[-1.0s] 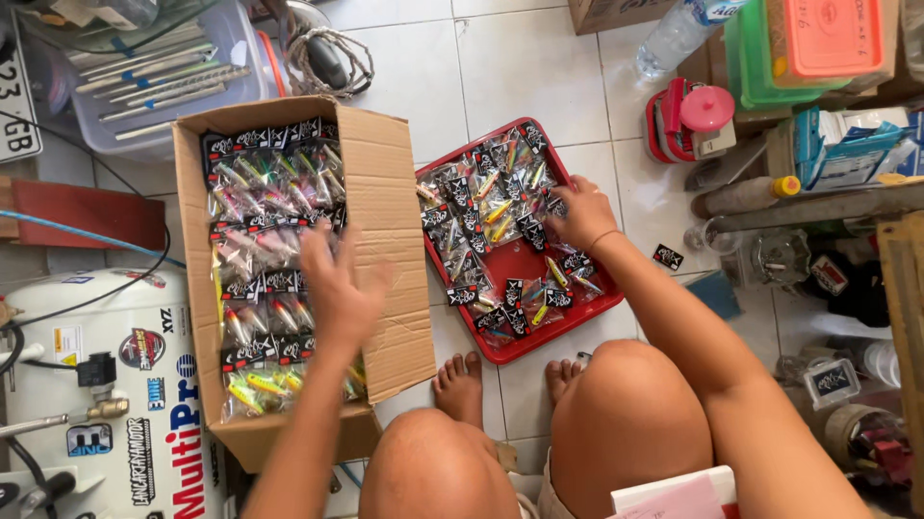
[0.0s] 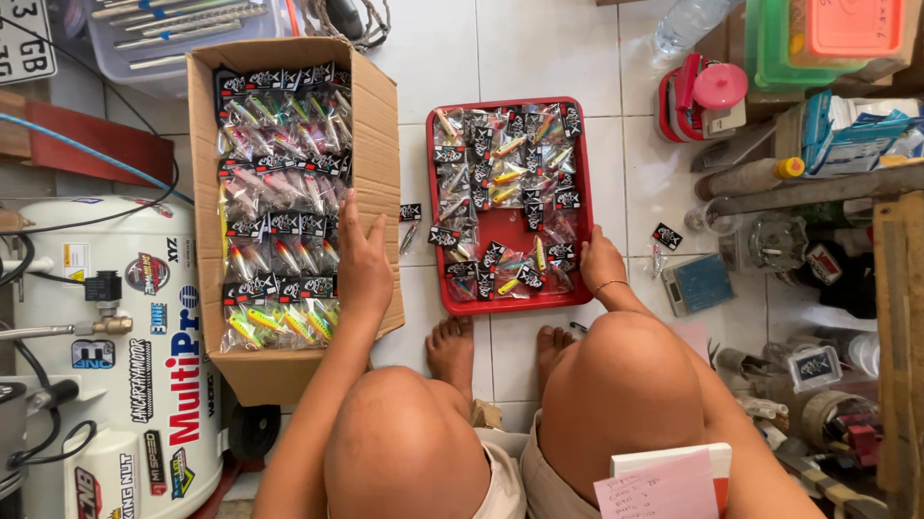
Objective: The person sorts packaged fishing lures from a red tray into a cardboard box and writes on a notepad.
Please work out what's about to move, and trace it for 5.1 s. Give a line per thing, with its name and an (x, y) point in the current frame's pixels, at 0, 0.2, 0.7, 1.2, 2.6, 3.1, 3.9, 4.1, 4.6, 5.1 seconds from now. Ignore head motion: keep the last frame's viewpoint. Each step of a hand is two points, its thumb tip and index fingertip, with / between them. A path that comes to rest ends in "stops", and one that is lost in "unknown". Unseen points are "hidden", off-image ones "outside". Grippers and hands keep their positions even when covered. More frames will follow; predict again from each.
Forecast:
packaged silver fishing lure: (410, 226) (410, 226) (410, 226) (415, 215) (519, 198) (477, 242) (284, 72) (302, 75) (305, 86) (305, 86)
packaged green fishing lure: hidden hidden hidden hidden hidden hidden hidden hidden (562, 146) (532, 244)
left hand: (376, 252)/(384, 227) (369, 258)/(382, 227) (368, 262)/(384, 231) (433, 226)/(435, 213) (519, 176)/(526, 175) (457, 211)/(473, 205) (298, 62)/(278, 68) (316, 92)/(303, 81) (426, 208)/(428, 198) (533, 187)/(532, 179)
right hand: (583, 248)/(591, 239) (592, 240)/(600, 223) (598, 233)/(606, 213) (599, 241)/(606, 218) (529, 211)/(523, 180) (494, 208)/(499, 202) (555, 167)/(560, 161) (559, 167)/(554, 149) (571, 156)/(567, 150) (559, 213)/(559, 189)

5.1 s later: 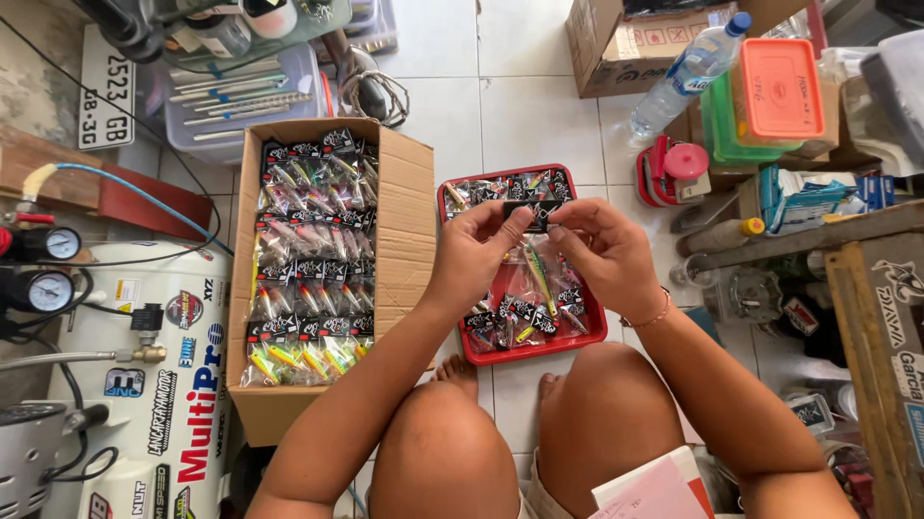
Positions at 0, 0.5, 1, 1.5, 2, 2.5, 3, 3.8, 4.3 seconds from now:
packaged green fishing lure: (534, 257) (526, 282) (385, 199) (302, 152) (319, 147) (323, 157) (323, 157) hidden hidden
packaged pale fishing lure: hidden hidden hidden (541, 202) (552, 227) (530, 235) (530, 261) (358, 165) (362, 152)
left hand: (533, 221)/(532, 217) (520, 241)/(522, 236) (376, 205)/(374, 205) (306, 160)/(275, 140) (332, 163)/(316, 153) (496, 231)/(497, 233) (524, 226)/(530, 233) (359, 174)/(357, 176) (375, 153)/(370, 136)
right hand: (554, 243)/(553, 224) (538, 239)/(539, 236) (550, 212)/(551, 212) (542, 241)/(539, 203) (551, 243)/(562, 232) (532, 258)/(540, 231) (527, 225)/(528, 217) (557, 205)/(551, 196) (562, 214)/(562, 195)

